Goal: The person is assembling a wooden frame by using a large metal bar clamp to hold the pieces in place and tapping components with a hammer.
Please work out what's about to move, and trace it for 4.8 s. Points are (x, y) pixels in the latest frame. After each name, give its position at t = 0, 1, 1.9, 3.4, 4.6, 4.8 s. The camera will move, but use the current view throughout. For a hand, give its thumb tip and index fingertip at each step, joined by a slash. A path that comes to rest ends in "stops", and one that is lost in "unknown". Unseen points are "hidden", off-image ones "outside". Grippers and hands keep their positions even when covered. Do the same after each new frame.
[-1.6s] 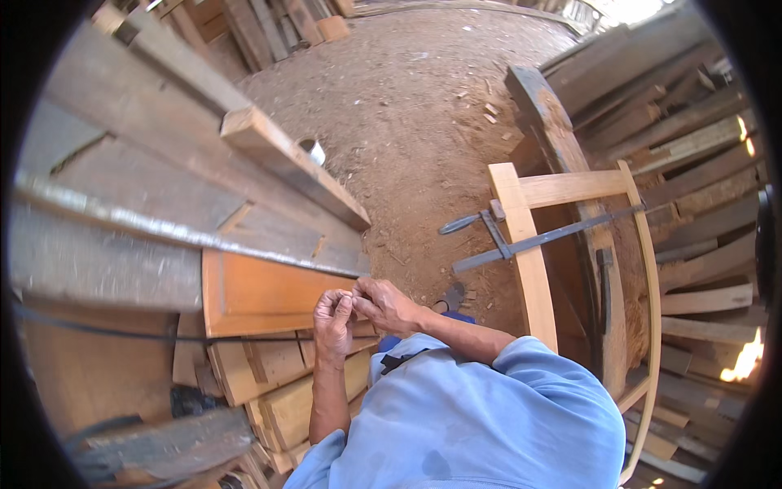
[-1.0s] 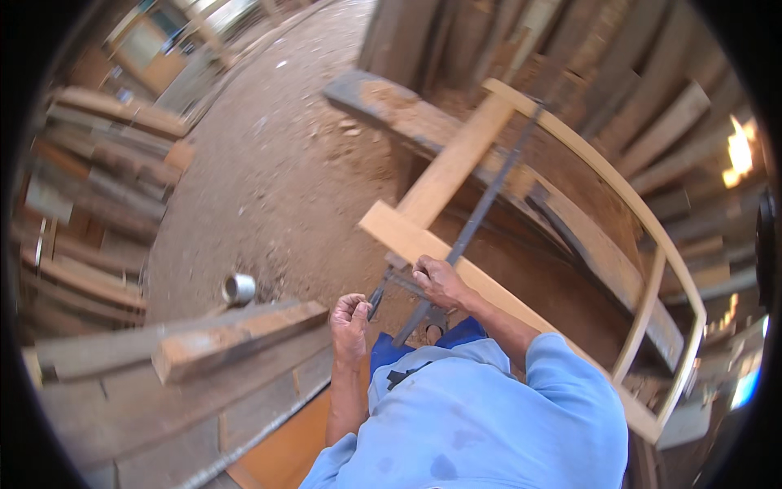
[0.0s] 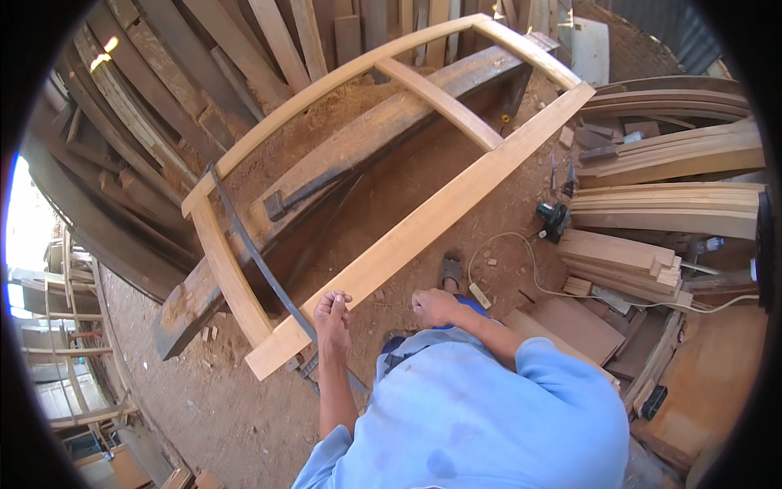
hammer with wooden handle: hidden (275, 177) (275, 177) (286, 121) (383, 200) (347, 228)
left hand: (340, 296)/(342, 296) (373, 255)/(373, 256) (258, 246)/(257, 248) (268, 213)/(270, 217) (343, 268)/(346, 269) (315, 295)/(315, 292)
right hand: (417, 308)/(420, 306) (422, 197)/(424, 197) (315, 173)/(308, 174) (287, 104)/(294, 114) (377, 204)/(382, 201) (351, 236)/(349, 222)

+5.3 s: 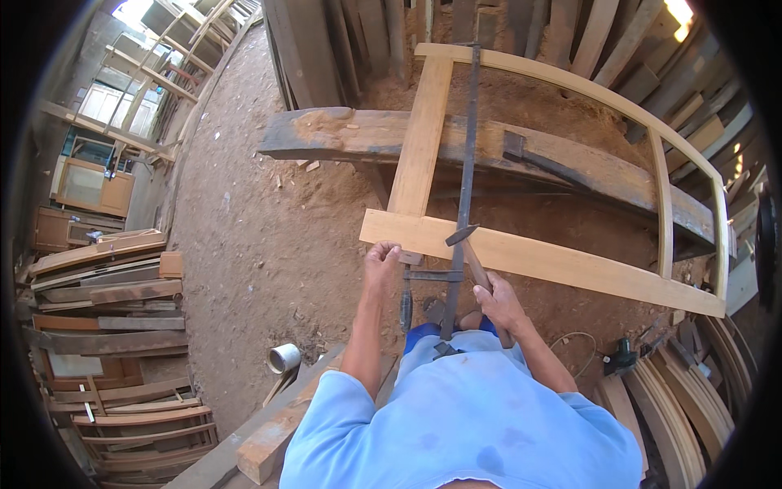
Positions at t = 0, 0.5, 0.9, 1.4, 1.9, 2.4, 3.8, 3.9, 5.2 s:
hammer with wooden handle: (478, 271) (471, 246) (450, 257) (444, 237) (434, 227) (418, 215) (416, 212) (418, 209) (424, 242)
small nail: hidden (393, 224) (407, 202) (414, 183) (413, 188) (415, 188) (413, 190) (416, 187) hidden
left hand: (398, 247)/(398, 246) (399, 224)/(399, 224) (409, 203)/(407, 202) (412, 186)/(413, 183) (406, 185)/(409, 181) (410, 186)/(412, 185) (411, 187)/(414, 185) (411, 187)/(413, 185) (404, 236)/(404, 237)
right hand: (478, 290)/(480, 285) (472, 266)/(476, 258) (438, 279)/(442, 278) (432, 258)/(438, 253) (420, 241)/(429, 238) (408, 228)/(431, 214) (407, 231)/(426, 213) (408, 228)/(428, 210) (403, 241)/(412, 244)

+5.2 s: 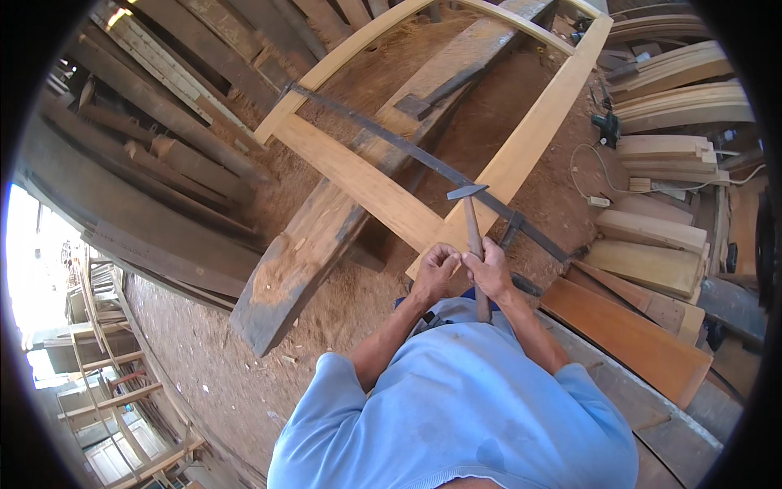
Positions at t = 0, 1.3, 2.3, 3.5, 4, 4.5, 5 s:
hammer with wooden handle: (474, 235) (468, 244) (472, 242) (475, 246) (471, 244) (471, 254) (418, 266)
small nail: (455, 257) (441, 229) hidden hidden hidden hidden hidden
left hand: (457, 253)/(456, 254) (440, 233)/(439, 228) (422, 243)/(428, 252) (426, 245)/(423, 256) (428, 245)/(428, 251) (428, 246)/(426, 254) (370, 260)/(373, 255)
right hand: (466, 254)/(469, 248) (482, 267)/(484, 237) (473, 267)/(484, 258) (476, 270)/(487, 265) (476, 267)/(488, 262) (480, 273)/(491, 272) (452, 280)/(447, 258)

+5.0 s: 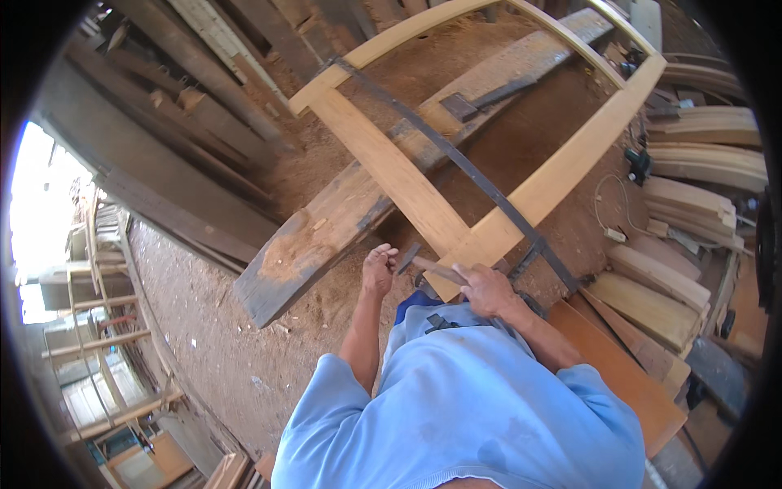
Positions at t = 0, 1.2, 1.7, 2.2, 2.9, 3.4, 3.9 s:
hammer with wooden handle: (436, 269) (444, 176) (461, 183) (442, 186) (431, 185) (427, 184) (436, 185)
left hand: (387, 250)/(391, 246) (419, 197)/(414, 198) (403, 200)/(397, 192) (404, 200)/(401, 190) (403, 199)/(401, 189) stops
right hand: (467, 290)/(466, 267) (435, 203)/(444, 200) (455, 207)/(463, 208) (454, 207)/(453, 180) (450, 207)/(439, 177) (450, 205)/(437, 176) (450, 203)/(444, 177)

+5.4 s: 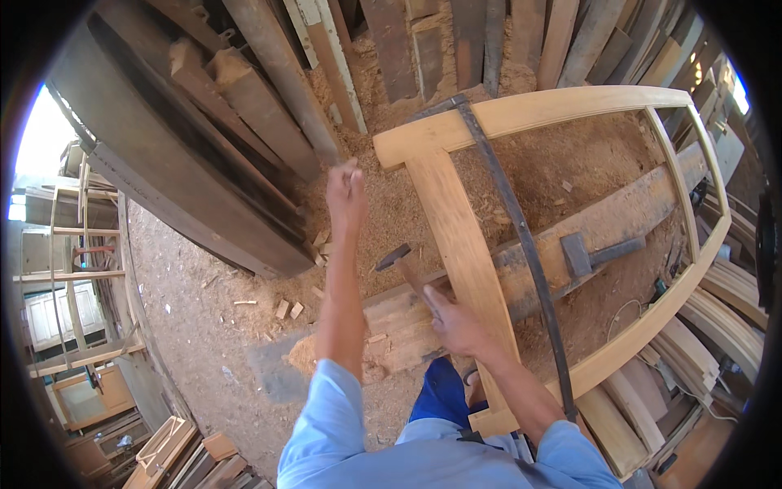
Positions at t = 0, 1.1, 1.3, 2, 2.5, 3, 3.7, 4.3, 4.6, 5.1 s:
hammer with wooden handle: (415, 284) (415, 249) (454, 240) (488, 231) (461, 167) (453, 164) (449, 160) (457, 163) stops
small nail: hidden (382, 147) (411, 145) (426, 146) (428, 145) (424, 149) hidden hidden hidden hidden
left hand: (356, 173)/(353, 176) (386, 147)/(381, 142) (412, 145)/(408, 144) (425, 146)/(421, 145) (428, 146)/(425, 145) (426, 148)/(423, 146) (403, 158)/(400, 161) stops
right hand: (437, 320)/(432, 283) (425, 289)/(429, 256) (453, 293)/(457, 268) (481, 281)/(487, 249) (472, 215)/(481, 176) (474, 205)/(474, 169) (470, 195)/(473, 160) (473, 195)/(481, 164) (472, 198)/(481, 169) (469, 197)/(476, 167)

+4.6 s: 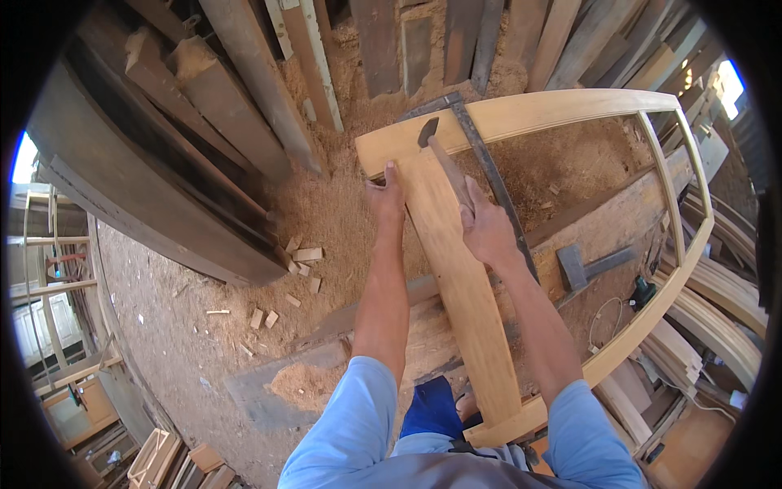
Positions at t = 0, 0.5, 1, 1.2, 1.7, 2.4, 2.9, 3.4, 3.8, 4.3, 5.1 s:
hammer with wooden handle: (450, 169) (456, 169) (447, 219) (474, 284) (481, 321) stops
long metal bar clamp: (514, 225) (514, 225) (514, 225) (514, 225) (514, 225) (523, 325) (532, 324) (542, 340) (542, 332) (546, 339) (545, 340)
left hand: (391, 164)/(384, 170) (390, 164)/(386, 169) (377, 167)/(372, 173) (381, 221)/(379, 224) (511, 387)/(506, 388) (500, 415)/(502, 409) (510, 417)/(506, 416) (463, 404)/(444, 399) (476, 398)/(458, 392) (474, 391)/(455, 384) (466, 393)/(460, 377)
right hand: (469, 213)/(480, 180) (465, 211)/(474, 178) (473, 263)/(480, 231) (487, 326)/(494, 302) (594, 395)/(598, 391) (504, 445)/(497, 445) (502, 441)/(506, 434) (503, 444)/(505, 444) (502, 438)/(505, 434) (506, 441)/(509, 438) (507, 440)/(511, 439)

